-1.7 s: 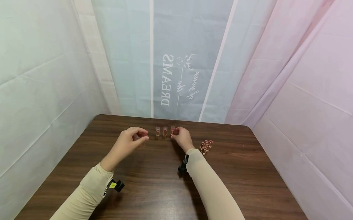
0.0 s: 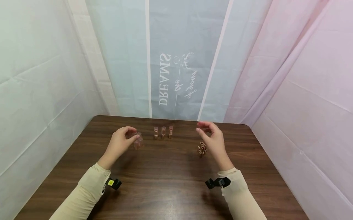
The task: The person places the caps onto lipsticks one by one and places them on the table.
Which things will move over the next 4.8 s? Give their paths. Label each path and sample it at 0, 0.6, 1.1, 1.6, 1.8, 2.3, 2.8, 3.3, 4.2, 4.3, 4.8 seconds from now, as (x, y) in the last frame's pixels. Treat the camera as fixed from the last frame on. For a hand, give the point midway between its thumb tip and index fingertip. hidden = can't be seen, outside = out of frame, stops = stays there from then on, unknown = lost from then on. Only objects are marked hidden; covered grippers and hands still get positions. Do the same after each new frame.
clear lipstick cap: (136, 144) (136, 143) (137, 142) (138, 136) (141, 135) (143, 136) (148, 140) (151, 142) (157, 142) (158, 143) (162, 148)
rose-gold lipstick tube: (209, 143) (209, 143) (209, 143) (209, 143) (209, 143) (219, 131) (214, 121) (178, 139) (161, 155) stops
left hand: (139, 135) (137, 144) (138, 145) (140, 140) (143, 139) (146, 139) (151, 144) (155, 147) (161, 146) (162, 147) (165, 151)
right hand: (201, 126) (216, 126) (214, 139) (211, 146) (211, 147) (220, 135) (212, 126) (179, 145) (162, 162) stops

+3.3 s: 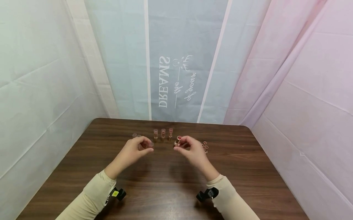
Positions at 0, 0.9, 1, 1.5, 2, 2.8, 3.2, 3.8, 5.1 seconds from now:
clear lipstick cap: (151, 145) (157, 144) (158, 146) (161, 150) (162, 152) (162, 152) (168, 145) (178, 126) (178, 131)
rose-gold lipstick tube: (178, 141) (161, 158) (161, 158) (162, 158) (163, 158) (162, 158) (166, 150) (177, 131) (178, 135)
left hand: (154, 149) (160, 148) (161, 149) (164, 153) (165, 154) (165, 155) (161, 150) (158, 146) (153, 143)
right hand: (179, 148) (162, 164) (162, 164) (163, 163) (163, 162) (162, 163) (168, 156) (178, 133) (180, 137)

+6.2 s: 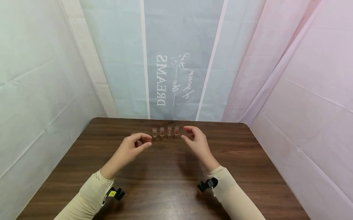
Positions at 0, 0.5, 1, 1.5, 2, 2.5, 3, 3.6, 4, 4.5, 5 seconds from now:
clear lipstick cap: (133, 135) (133, 135) (133, 135) (133, 134) (133, 135) (130, 134) (128, 132) (134, 133) (137, 134) (143, 135) (150, 134)
rose-gold lipstick tube: (204, 146) (204, 146) (204, 146) (204, 146) (204, 146) (204, 146) (204, 146) (205, 147) (206, 147) (208, 130) (174, 134)
left hand: (153, 143) (151, 141) (131, 135) (134, 134) (135, 137) (132, 136) (130, 134) (137, 136) (140, 137) (146, 139) (154, 138)
right hand: (185, 132) (188, 134) (199, 127) (207, 128) (209, 132) (211, 133) (210, 146) (207, 152) (209, 150) (209, 134) (175, 139)

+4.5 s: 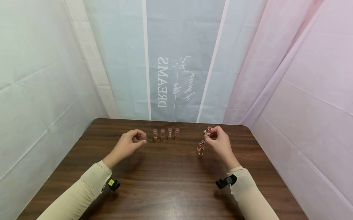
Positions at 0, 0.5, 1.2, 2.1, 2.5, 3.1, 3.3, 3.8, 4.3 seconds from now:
clear lipstick cap: (144, 136) (151, 135) (160, 131) (161, 136) (161, 136) (161, 138) (163, 137) (165, 135) (157, 135)
rose-gold lipstick tube: (208, 131) (175, 136) (163, 144) (162, 142) (162, 142) (161, 143) (162, 142) (163, 140) (155, 139)
left hand: (147, 140) (155, 139) (164, 135) (164, 140) (164, 141) (162, 141) (158, 140) (151, 141) (145, 138)
right hand: (210, 136) (176, 140) (163, 150) (162, 148) (162, 147) (161, 148) (162, 148) (163, 145) (156, 143)

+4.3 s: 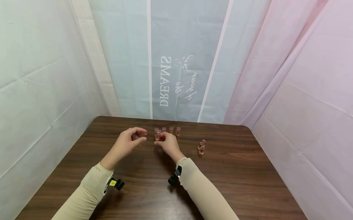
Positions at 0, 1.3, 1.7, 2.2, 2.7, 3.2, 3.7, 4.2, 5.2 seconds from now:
clear lipstick cap: hidden (137, 139) (137, 139) (137, 139) (137, 139) (137, 139) (138, 139) (137, 137) (144, 133)
rose-gold lipstick tube: (204, 142) (204, 142) (204, 142) (204, 142) (204, 142) (204, 142) (204, 142) (203, 143) (212, 130)
left hand: (148, 137) (137, 136) (137, 137) (139, 138) (138, 138) (139, 140) (139, 140) (138, 139) (147, 137)
right hand: (158, 142) (156, 145) (160, 135) (175, 140) (183, 137) (207, 129) (209, 139) (206, 146) (212, 134)

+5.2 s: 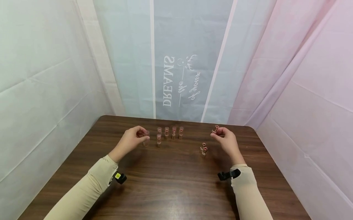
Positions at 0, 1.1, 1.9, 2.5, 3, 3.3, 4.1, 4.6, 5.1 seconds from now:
clear lipstick cap: (147, 133) (165, 132) (173, 134) (175, 137) (175, 138) (175, 138) (175, 137) stops
rose-gold lipstick tube: (215, 130) (175, 146) (173, 146) (175, 145) (175, 145) (175, 145) (175, 143) (175, 144) (177, 142)
left hand: (149, 136) (168, 135) (177, 138) (178, 141) (178, 140) (178, 141) (169, 143) (161, 140) (156, 136)
right hand: (216, 134) (176, 152) (174, 151) (175, 149) (175, 149) (175, 149) (175, 148) stops

